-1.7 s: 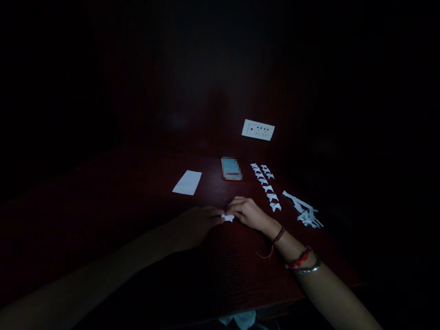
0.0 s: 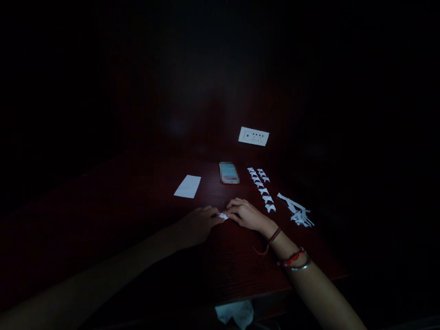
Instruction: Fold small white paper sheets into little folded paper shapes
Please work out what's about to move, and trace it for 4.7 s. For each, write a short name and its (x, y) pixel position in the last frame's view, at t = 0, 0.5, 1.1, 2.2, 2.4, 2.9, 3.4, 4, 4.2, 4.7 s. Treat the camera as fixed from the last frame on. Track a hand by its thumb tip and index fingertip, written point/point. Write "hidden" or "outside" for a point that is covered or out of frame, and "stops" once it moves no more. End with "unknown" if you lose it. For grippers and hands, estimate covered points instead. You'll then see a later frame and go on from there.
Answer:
small folded white paper shape: (223, 216) (224, 217) (225, 212) (227, 209) (228, 209) (228, 206) (228, 209) (243, 204) (268, 182) (270, 182)
left hand: (209, 225)/(228, 220) (212, 227)/(229, 221) (205, 224)/(227, 209) (198, 204)/(210, 199) (200, 205)/(212, 199) (200, 206)/(212, 202) (201, 207)/(212, 202) (206, 206)/(218, 203) (238, 199)/(247, 197) (251, 186)/(257, 182)
right hand: (229, 217)/(224, 215) (230, 218)/(223, 217) (235, 205)/(233, 204) (232, 217)/(223, 191) (233, 211)/(223, 190) (232, 211)/(221, 189) (232, 215)/(221, 195) (248, 208)/(238, 191) (272, 195)/(264, 180) (275, 184)/(269, 173)

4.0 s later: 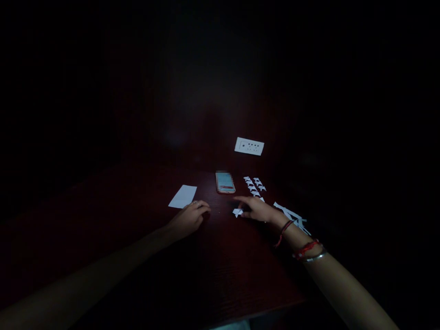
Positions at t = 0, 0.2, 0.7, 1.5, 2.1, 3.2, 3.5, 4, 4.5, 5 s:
small folded white paper shape: (238, 212) (263, 189) (266, 190) (265, 191) stops
white paper sheet: (183, 196) (183, 196) (183, 196) (183, 196) (183, 196) (213, 221) (220, 221) (224, 223) (227, 226) (227, 231)
left hand: (201, 215)/(214, 212) (233, 207)/(243, 205) (247, 194)/(253, 190) (247, 195)/(254, 192) (200, 207)/(211, 203) (191, 233)/(200, 223) (204, 231)/(212, 221) (207, 232)/(218, 226) (207, 232)/(219, 228) (207, 232)/(217, 223)
right hand: (244, 216)/(234, 198) (267, 202)/(259, 187) (271, 192)/(264, 182) (271, 193)/(263, 183) (241, 207)/(235, 200) (217, 238)/(207, 228) (224, 217)/(224, 202) (226, 215)/(225, 203) (228, 214)/(224, 207) (229, 220)/(219, 219)

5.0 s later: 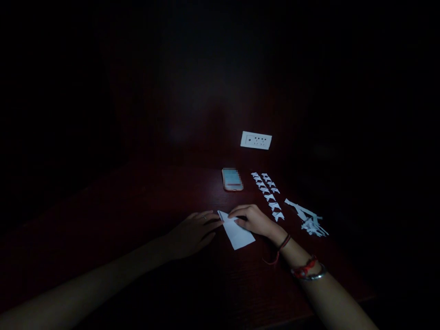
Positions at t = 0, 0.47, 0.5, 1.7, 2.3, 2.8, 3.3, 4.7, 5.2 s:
white paper sheet: (236, 231) (237, 232) (237, 232) (238, 233) (238, 230) (238, 238) (234, 238) (227, 212) (226, 224)
left hand: (214, 234)/(225, 224) (214, 233)/(223, 214) (214, 233)/(224, 215) unknown
right hand: (238, 220)/(227, 219) (239, 222)/(227, 222) (238, 222)/(227, 222) (233, 223)/(227, 219) (240, 219)/(240, 218) (231, 221)/(231, 222) (224, 218)/(223, 218) (238, 218)/(236, 207) (239, 216)/(233, 213)

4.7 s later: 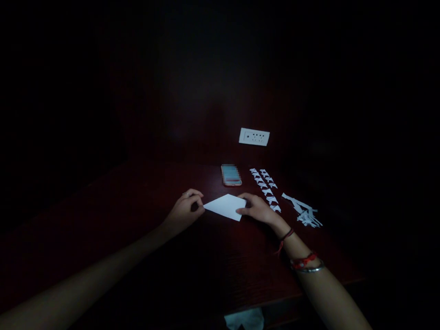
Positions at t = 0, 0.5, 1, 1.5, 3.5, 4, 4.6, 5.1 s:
white paper sheet: (227, 206) (227, 217) (222, 221) stops
left hand: (203, 208)/(201, 212) (216, 225)/(224, 218) (215, 226)/(221, 218) (216, 226)/(222, 218) (214, 227)/(225, 216) (216, 226)/(226, 216) (214, 227)/(225, 217) (217, 226)/(228, 212)
right hand: (238, 212)/(236, 202) (238, 210)/(233, 207) (233, 222)/(223, 216) (232, 223)/(224, 222) (240, 219)/(233, 224) (235, 218)/(225, 214) (250, 221)/(247, 222) (233, 219)/(235, 216)

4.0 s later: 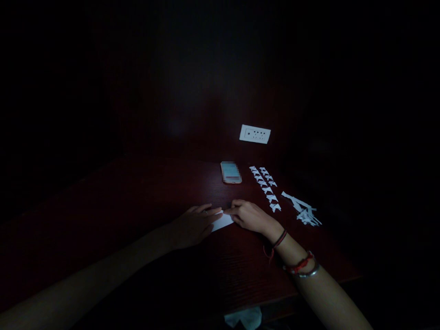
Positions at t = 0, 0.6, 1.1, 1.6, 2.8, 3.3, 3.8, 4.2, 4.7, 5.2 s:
white paper sheet: (222, 221) (223, 220) (222, 221) (223, 220) (209, 217) (210, 220) (225, 222) (231, 221) stops
left hand: (213, 226)/(224, 215) (211, 227)/(223, 216) (215, 225)/(226, 211) (215, 226)/(222, 203) (202, 201)/(202, 205) (207, 204)/(208, 208) (213, 220)/(218, 217) (217, 230)/(225, 224) stops
right hand: (233, 217)/(223, 213) (249, 221)/(245, 222) (231, 218)/(233, 215) (230, 218)/(230, 214) (236, 210)/(236, 212) (224, 212)/(220, 211) (236, 204)/(234, 200) (232, 209)/(232, 198) (230, 216)/(227, 211) (229, 216)/(222, 215)

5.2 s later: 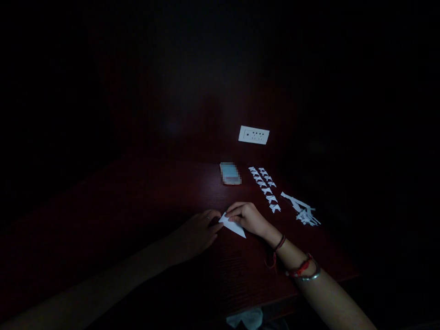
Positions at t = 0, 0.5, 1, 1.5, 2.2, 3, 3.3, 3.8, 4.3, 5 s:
white paper sheet: (232, 225) (233, 226) (233, 227) (232, 225) (234, 225) (233, 225) (232, 224) (221, 216) (228, 220) (227, 222)
right hand: (230, 218)/(223, 217) (230, 219)/(223, 220) (232, 219)/(223, 222) (235, 219)/(229, 222) (239, 217)/(233, 220) (239, 218)/(233, 219) (244, 219)/(238, 222) (237, 214)/(235, 206) (233, 217)/(232, 207) (232, 215)/(228, 213)

